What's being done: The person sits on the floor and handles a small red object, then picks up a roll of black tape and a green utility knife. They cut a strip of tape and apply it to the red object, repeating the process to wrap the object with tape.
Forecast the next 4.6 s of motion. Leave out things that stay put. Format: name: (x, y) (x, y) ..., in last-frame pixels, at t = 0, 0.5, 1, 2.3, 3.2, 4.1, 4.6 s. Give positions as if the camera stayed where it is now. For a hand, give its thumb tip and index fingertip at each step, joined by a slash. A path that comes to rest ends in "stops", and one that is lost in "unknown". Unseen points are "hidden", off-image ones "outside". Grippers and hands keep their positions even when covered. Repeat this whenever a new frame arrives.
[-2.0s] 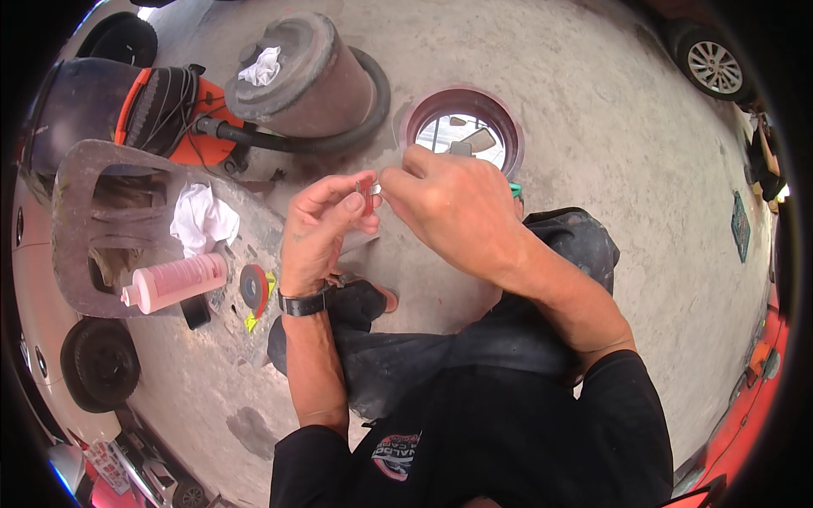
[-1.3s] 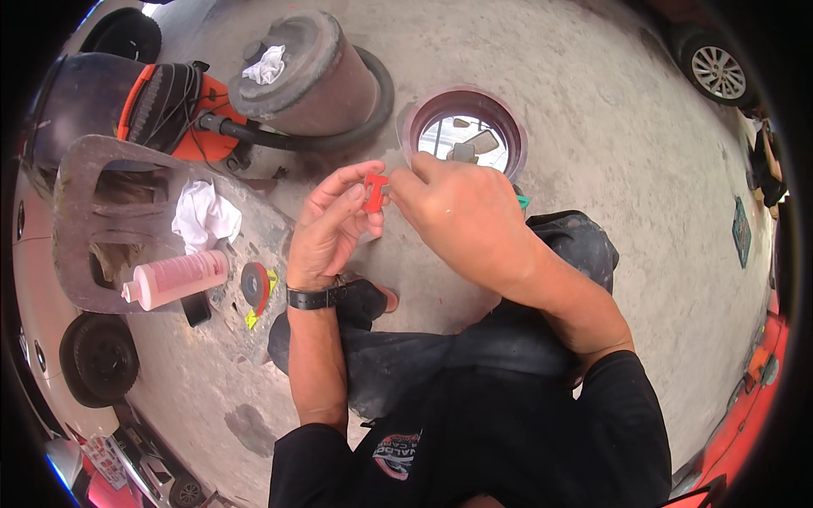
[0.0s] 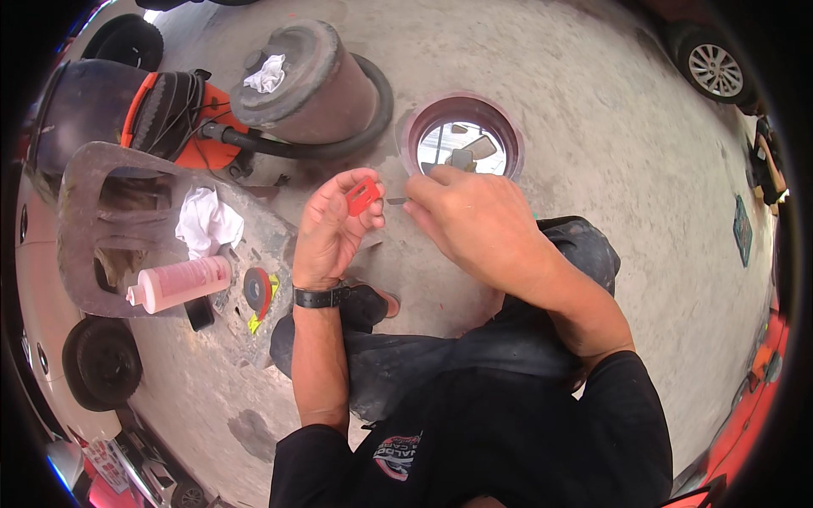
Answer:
small red emblem piece: (363, 197) (366, 196) (370, 199) (338, 177) (342, 192) (385, 174) (382, 176)
green utility knife: (403, 201) (391, 202) (390, 202) (368, 176) (366, 169) (430, 159) (426, 163)
left hand: (332, 194)/(371, 172) (335, 195)/(371, 175) (344, 193)/(376, 178) (342, 188)/(339, 175) (313, 185)/(344, 174) (378, 182)/(384, 172) (366, 184)/(372, 172)
right hand: (415, 211)/(425, 200) (405, 216)/(413, 198) (410, 213)/(415, 197) (359, 186)/(372, 176) (358, 184)/(368, 172) (402, 167)/(412, 178) (399, 168)/(414, 177)

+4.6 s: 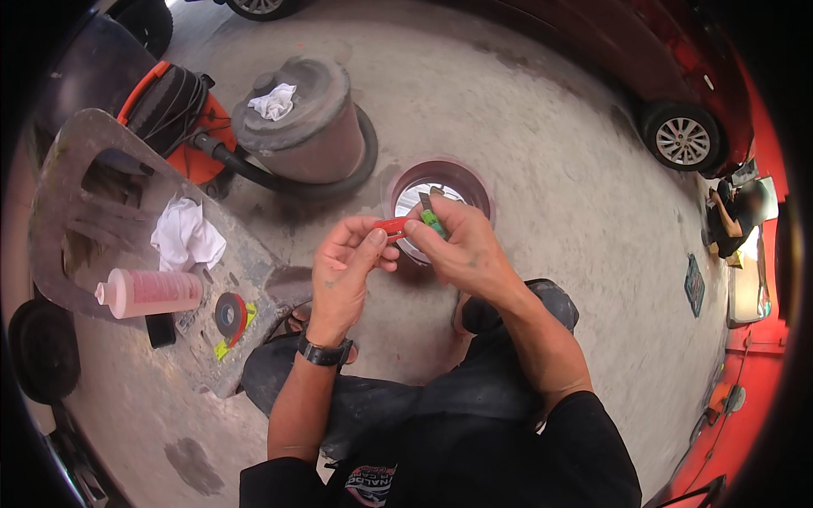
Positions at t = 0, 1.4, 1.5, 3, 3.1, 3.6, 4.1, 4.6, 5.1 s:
small red emblem piece: (391, 227) (348, 221) (349, 221) (368, 220) (376, 222) (386, 211) (345, 216) (389, 225) (392, 225)
green utility knife: (433, 222) hidden hidden (414, 230) (410, 234) (422, 226) (422, 229) (431, 229) (429, 230)
left hand: (377, 232)/(381, 222) (338, 222)/(349, 217) (334, 224)/(347, 219) (356, 224)/(366, 220) (361, 225)/(371, 222) (365, 222)/(370, 213) (335, 217)/(340, 213) (384, 229)/(382, 225) (388, 229)/(386, 218)
right hand: (411, 223)/(419, 232) (470, 173)/(467, 173) (514, 151)/(507, 143) (397, 227)/(400, 223) (394, 232)/(399, 226) (400, 217)/(399, 228) (410, 207)/(405, 209) (406, 235)/(407, 235) (404, 234)/(408, 235)

